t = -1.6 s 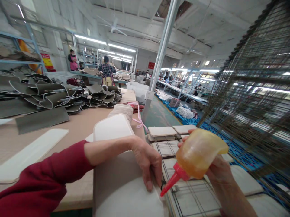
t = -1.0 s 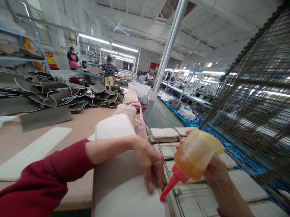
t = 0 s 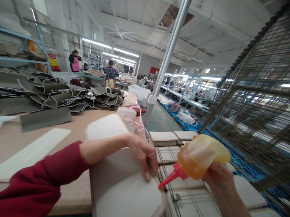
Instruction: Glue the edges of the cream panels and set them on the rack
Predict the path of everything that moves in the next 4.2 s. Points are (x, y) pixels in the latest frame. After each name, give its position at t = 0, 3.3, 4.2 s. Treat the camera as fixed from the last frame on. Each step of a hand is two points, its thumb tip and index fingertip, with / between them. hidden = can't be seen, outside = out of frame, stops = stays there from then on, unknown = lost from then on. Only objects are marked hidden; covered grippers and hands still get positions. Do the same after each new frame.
glue squeeze bottle with red nozzle: (198, 159) (206, 174) (191, 160)
cream rounded panel: (120, 170) (110, 169) (117, 166)
left hand: (147, 184)/(152, 187) (136, 136)/(138, 138) (136, 131)/(136, 133)
right hand: (210, 158)/(197, 139) (211, 176)/(212, 174) (195, 158)/(189, 156)

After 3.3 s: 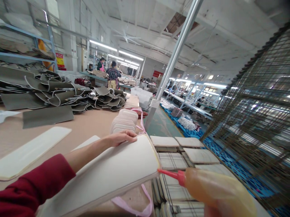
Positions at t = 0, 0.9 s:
glue squeeze bottle with red nozzle: (213, 190) (197, 172)
cream rounded panel: (109, 175) (116, 172)
left hand: (138, 141)/(140, 143) (138, 135)/(138, 137)
right hand: (218, 192)/(219, 190) (201, 171)/(195, 168)

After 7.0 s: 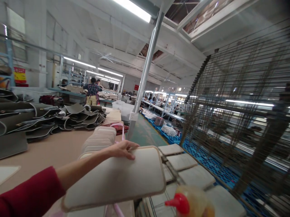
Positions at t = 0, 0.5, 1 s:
glue squeeze bottle with red nozzle: hidden (189, 169) (185, 173)
cream rounded panel: (118, 178) (97, 191) (98, 197)
left hand: (136, 160)/(139, 154) (115, 173)/(123, 170) (111, 171)/(122, 168)

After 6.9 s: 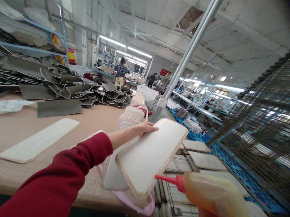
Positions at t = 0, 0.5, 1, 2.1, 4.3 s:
cream rounded panel: (152, 156) (153, 153) (154, 153) (163, 162) (176, 158)
left hand: (161, 130)/(159, 130) (162, 131)/(159, 130) (161, 130)/(159, 128) (168, 140)/(177, 132) (177, 149)/(179, 149)

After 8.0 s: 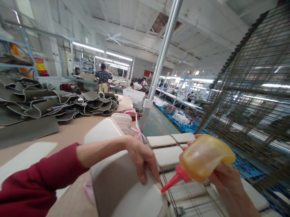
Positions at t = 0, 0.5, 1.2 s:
cream rounded panel: (122, 175) (120, 174) (114, 168)
left hand: (141, 193)/(158, 193) (137, 192)/(151, 193) (136, 170)/(151, 168)

